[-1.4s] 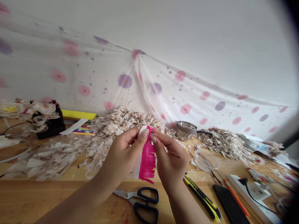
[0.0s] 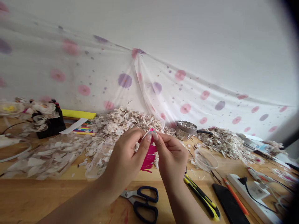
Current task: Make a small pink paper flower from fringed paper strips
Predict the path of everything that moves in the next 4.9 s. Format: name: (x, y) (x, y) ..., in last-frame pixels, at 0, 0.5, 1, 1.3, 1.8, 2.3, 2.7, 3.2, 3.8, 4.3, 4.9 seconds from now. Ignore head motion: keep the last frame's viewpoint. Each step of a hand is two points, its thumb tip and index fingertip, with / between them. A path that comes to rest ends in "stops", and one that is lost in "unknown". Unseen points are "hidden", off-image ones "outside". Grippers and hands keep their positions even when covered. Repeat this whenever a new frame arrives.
pink fringed paper strip with white edge: (149, 154) (147, 158) (147, 163) (150, 163) (150, 160) (150, 157) (150, 155) (149, 154) (148, 158) stops
left hand: (150, 136)/(147, 149) (148, 134)/(145, 147) (155, 137)/(147, 150) (155, 137)/(152, 148) (153, 135)/(148, 149) (152, 133)/(146, 147) (150, 132)/(147, 145) (149, 131)/(150, 139) (151, 132)/(150, 142) (155, 136)/(152, 140) (152, 134)/(151, 143)
right hand: (153, 136)/(151, 135) (150, 141)/(150, 139) (154, 142)/(153, 145) (156, 137)/(153, 140) (167, 134)/(165, 125) (161, 133)/(156, 131) (163, 131)/(160, 135) (157, 133)/(155, 136) (153, 138)/(155, 137) (151, 138)/(152, 138) (159, 134)/(153, 136)

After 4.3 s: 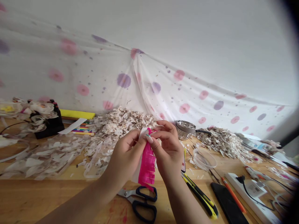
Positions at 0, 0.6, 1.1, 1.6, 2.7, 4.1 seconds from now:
pink fringed paper strip with white edge: (147, 159) (147, 157) (148, 156) (151, 158) (146, 153) (134, 146)
left hand: (153, 135)/(151, 140) (150, 134)/(149, 142) (149, 135)/(146, 147) (152, 136)/(150, 147) (146, 131)/(144, 144) (142, 129)/(136, 142)
right hand: (149, 137)/(150, 138) (157, 134)/(151, 135) (148, 138)/(152, 140) (160, 134)/(153, 137) (159, 130)/(152, 141) (151, 128)/(142, 146)

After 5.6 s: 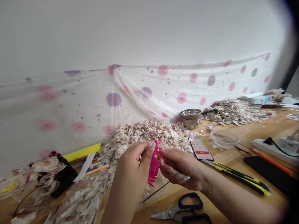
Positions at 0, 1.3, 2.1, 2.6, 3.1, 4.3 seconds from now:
pink fringed paper strip with white edge: (154, 164) (165, 167) (169, 163) (166, 163) (168, 161) (169, 165)
left hand: (154, 144)/(156, 154) (162, 141)/(160, 152) (163, 142)/(166, 140) (170, 146)/(172, 154) (165, 142)/(173, 142) (172, 145)/(171, 140)
right hand: (158, 147)/(162, 164) (164, 145)/(164, 152) (169, 143)/(167, 146) (175, 146)/(172, 148) (169, 147)/(169, 144) (173, 146)/(166, 144)

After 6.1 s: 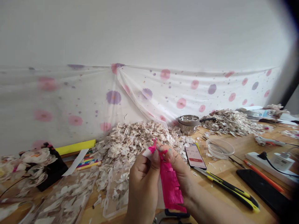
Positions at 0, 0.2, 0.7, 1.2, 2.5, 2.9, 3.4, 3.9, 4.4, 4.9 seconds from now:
pink fringed paper strip with white edge: (169, 178) (168, 177) (168, 176) (169, 176) (164, 173) (168, 176) (169, 178) (169, 176) (168, 174) (166, 172)
left hand: (161, 152)/(160, 147) (163, 153)/(161, 149) (161, 151)/(160, 146) (165, 152)/(164, 150) (155, 159)/(163, 155) (160, 153)/(162, 157) (161, 153)/(162, 148) (160, 151)/(162, 149) (158, 158)/(162, 157) (157, 155)/(161, 155)
right hand: (168, 152)/(162, 151) (166, 152)/(162, 148) (165, 151)/(161, 149) (166, 146)/(160, 146) (163, 148)/(159, 154) (165, 149)/(162, 150) (167, 149)/(161, 145) (165, 147)/(159, 139) (164, 146)/(154, 145) (162, 144)/(154, 139)

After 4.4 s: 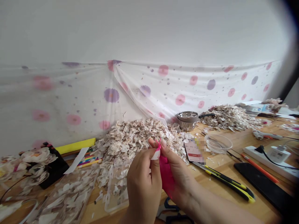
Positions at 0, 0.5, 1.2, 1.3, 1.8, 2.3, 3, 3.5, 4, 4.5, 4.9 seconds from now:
pink fringed paper strip with white edge: (165, 169) (164, 168) (163, 168) (163, 168) (166, 175) (161, 175) (162, 169) (165, 168) (163, 166) (150, 166) (152, 170)
left hand: (156, 154)/(160, 153) (155, 151)/(159, 151) (152, 154)/(157, 149) (153, 154)/(157, 149) (159, 149)/(163, 150) (156, 147)/(158, 143) (154, 152)/(158, 152) (156, 154)/(161, 153) (155, 154)/(158, 151) (148, 147)/(150, 153) (155, 147)/(156, 150)
right hand: (161, 142)/(152, 142) (160, 141)/(152, 136) (160, 140)/(150, 140) (160, 141)/(151, 140) (162, 146)/(155, 135) (161, 145)/(156, 142) (162, 142)/(148, 136) (162, 143)/(153, 134) (164, 140)/(150, 142) (162, 133)/(161, 154) (156, 136)/(162, 164)

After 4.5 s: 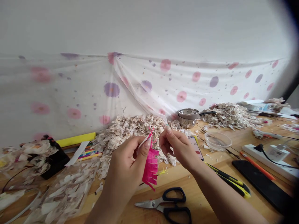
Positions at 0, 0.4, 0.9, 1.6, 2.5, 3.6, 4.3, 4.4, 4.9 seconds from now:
pink fringed paper strip with white edge: (150, 161) (152, 164) (156, 160) (153, 166) (156, 164) (156, 161) (158, 163) stops
left hand: (148, 141)/(150, 148) (155, 142)/(156, 145) (156, 141)/(155, 148) (155, 140)/(156, 143) (156, 139)/(158, 138) (155, 139)/(155, 144) (156, 139)/(156, 147) (157, 140)/(156, 147) (155, 139)/(158, 141)
right hand: (163, 128)/(161, 148) (157, 131)/(162, 158) (155, 135)/(162, 151) (154, 141)/(160, 150) (156, 133)/(164, 150) (154, 135)/(160, 148) (161, 130)/(164, 148) (155, 133)/(162, 148) (161, 132)/(162, 147)

